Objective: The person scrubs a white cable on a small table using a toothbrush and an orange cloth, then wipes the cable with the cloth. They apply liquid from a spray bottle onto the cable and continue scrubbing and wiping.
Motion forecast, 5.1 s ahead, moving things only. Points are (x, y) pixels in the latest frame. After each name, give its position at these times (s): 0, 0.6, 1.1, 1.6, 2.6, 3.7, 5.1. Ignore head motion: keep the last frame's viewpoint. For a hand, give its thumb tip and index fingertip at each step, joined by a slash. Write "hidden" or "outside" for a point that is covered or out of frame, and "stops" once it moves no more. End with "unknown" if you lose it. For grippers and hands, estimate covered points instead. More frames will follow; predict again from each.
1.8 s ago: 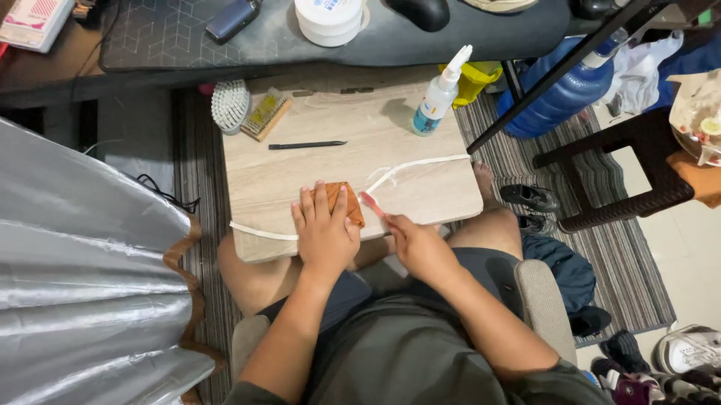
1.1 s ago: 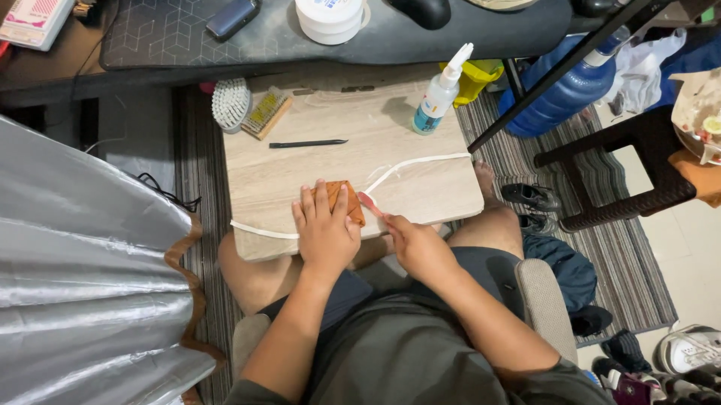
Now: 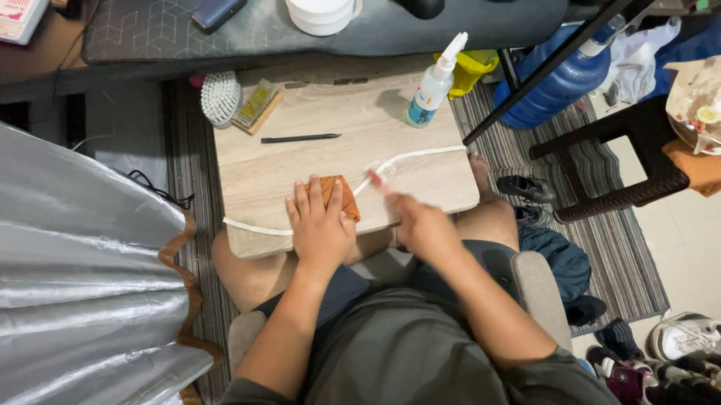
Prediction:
red toothbrush: (386, 191) (389, 185) (376, 205) (388, 186) (377, 196) (375, 199) (373, 205)
right hand: (399, 215)/(397, 205) (401, 204)/(399, 196) (383, 218)/(377, 212) (399, 211)/(400, 197) (392, 213)/(387, 203) (386, 220)/(383, 209) (384, 223)/(380, 212)

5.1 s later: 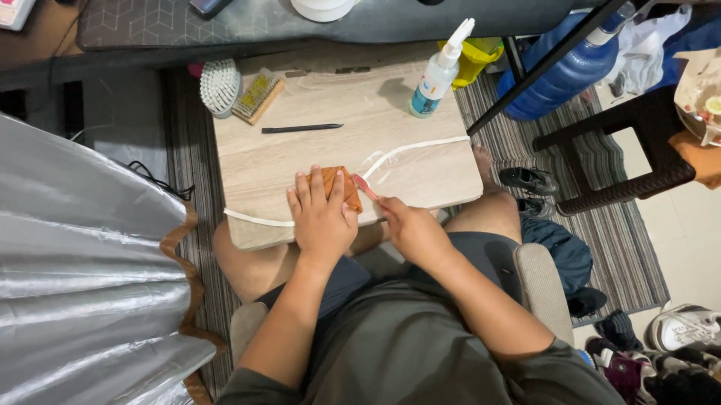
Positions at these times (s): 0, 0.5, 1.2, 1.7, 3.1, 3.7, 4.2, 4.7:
red toothbrush: (374, 196) (391, 173) (393, 173) (388, 178) (404, 177) (377, 188) (378, 186) (388, 178)
right hand: (384, 214)/(381, 203) (402, 194)/(402, 181) (403, 192)/(403, 182) (400, 198)/(398, 187) (418, 203)/(410, 185) (387, 207)/(380, 195) (395, 213)/(387, 194) (400, 199)/(395, 186)

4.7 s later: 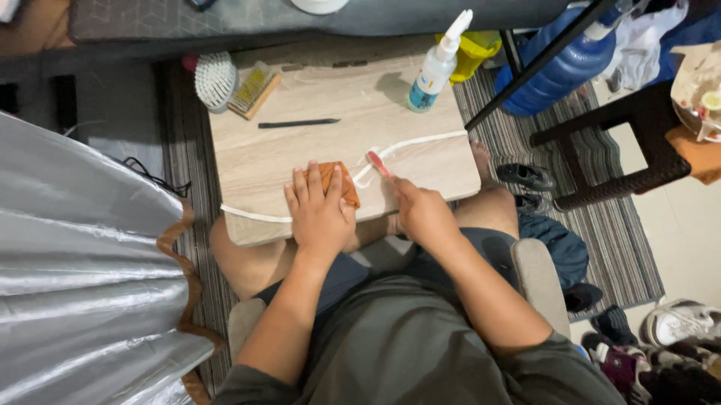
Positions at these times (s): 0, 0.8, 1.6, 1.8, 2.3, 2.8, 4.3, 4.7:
red toothbrush: (386, 173) (380, 187) (387, 176) (401, 167) (386, 182) (374, 193) (397, 171) (398, 176)
left hand: (344, 203)/(338, 169) (344, 203)/(338, 168) (345, 204)/(339, 169) (345, 203)/(339, 169) (345, 204)/(339, 169) (344, 205)/(338, 169) (345, 204)/(339, 169) (359, 214)/(340, 175)
right hand: (398, 194)/(393, 182) (391, 205)/(385, 193) (400, 197)/(396, 186) (411, 188)/(410, 176) (396, 202)/(392, 189) (388, 212)/(381, 201) (408, 190)/(403, 180) (403, 197)/(402, 177)

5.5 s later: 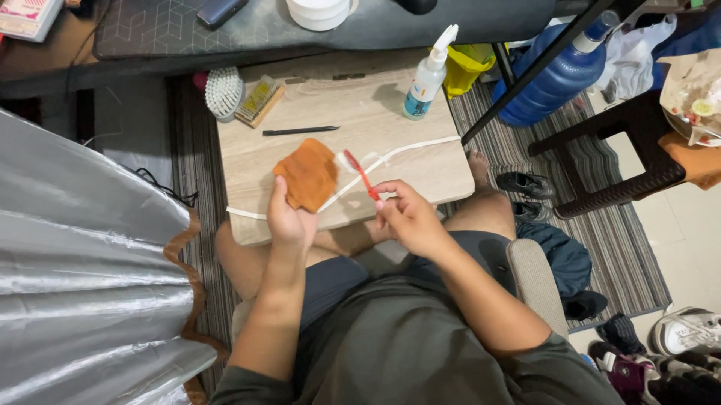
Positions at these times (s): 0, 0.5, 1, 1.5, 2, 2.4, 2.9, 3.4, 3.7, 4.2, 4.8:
red toothbrush: (366, 180) (362, 192) (389, 178) (399, 135) (390, 119) (391, 120) stops
orange cloth: (308, 174) (334, 182) (316, 180) (326, 172) (334, 174) (330, 161) (364, 153) (357, 143) (371, 156) (370, 166) (368, 165)
left hand: (277, 174)/(292, 157) (302, 177)/(324, 166) (284, 176)/(305, 160) (329, 195)/(323, 169) (331, 191)/(328, 170) (335, 182)/(325, 160) (382, 169)/(381, 146) (358, 152)/(351, 136) (392, 178)/(394, 157) (389, 191)/(392, 167) (382, 190)/(385, 165)
right hand: (382, 203)/(374, 192) (375, 209)/(371, 200) (402, 195)/(397, 187) (412, 151)/(409, 132) (400, 130)/(396, 122) (406, 135)/(400, 128) (414, 161)/(402, 149) stops

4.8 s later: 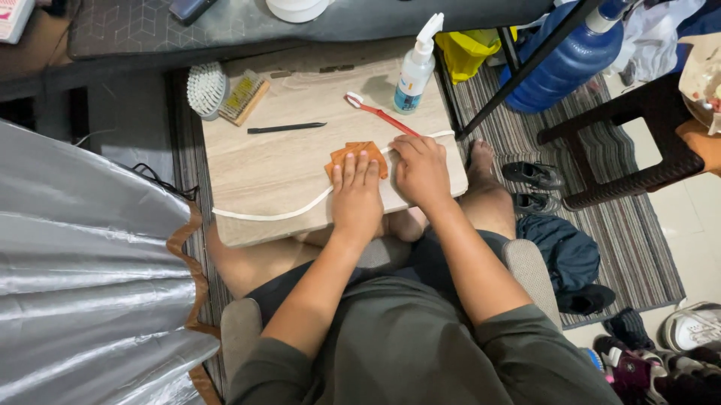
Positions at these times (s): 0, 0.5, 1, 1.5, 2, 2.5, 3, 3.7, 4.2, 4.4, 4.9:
orange cloth: (356, 162) (349, 163) (344, 165) (336, 161) (304, 165) (356, 199) (356, 207) (353, 166) (365, 158) (361, 149) (374, 149)
left hand: (371, 187)/(374, 161) (366, 186)/(368, 166) (364, 189)/(365, 165) (349, 186)/(348, 160) (291, 166)/(293, 150) (356, 191)/(358, 179) (356, 231)/(354, 192) (356, 183)/(349, 165) (366, 174)/(358, 157) (365, 166)/(353, 151) (374, 164)/(366, 147)

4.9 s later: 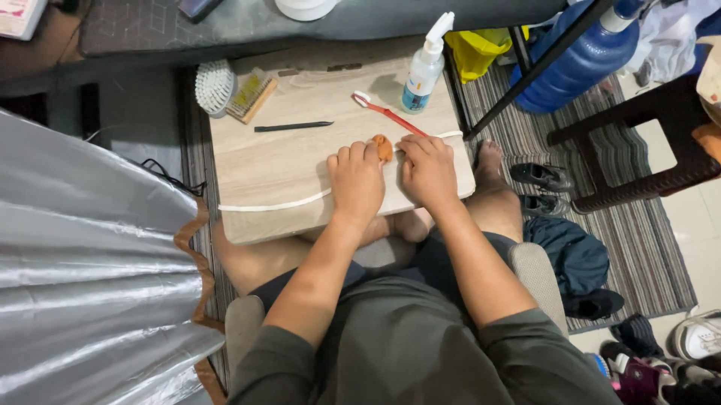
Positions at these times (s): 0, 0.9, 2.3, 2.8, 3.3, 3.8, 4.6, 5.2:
orange cloth: (380, 149) (374, 160) (359, 170) (339, 178) (340, 199) (361, 211) (377, 237) (356, 208)
left hand: (380, 163)/(372, 146) (374, 174)/(367, 156) (366, 183)/(354, 164) (330, 178)/(331, 164) (335, 192)/(331, 177) (378, 217)/(348, 196) (367, 233)/(365, 200) (360, 227)/(346, 189)
right hand: (410, 158)/(398, 148) (409, 160)/(399, 149) (409, 157)/(398, 148) (409, 158)/(398, 148) (411, 161)/(398, 149) (365, 229)/(369, 180) (390, 227)/(381, 223) (362, 236)/(364, 193)

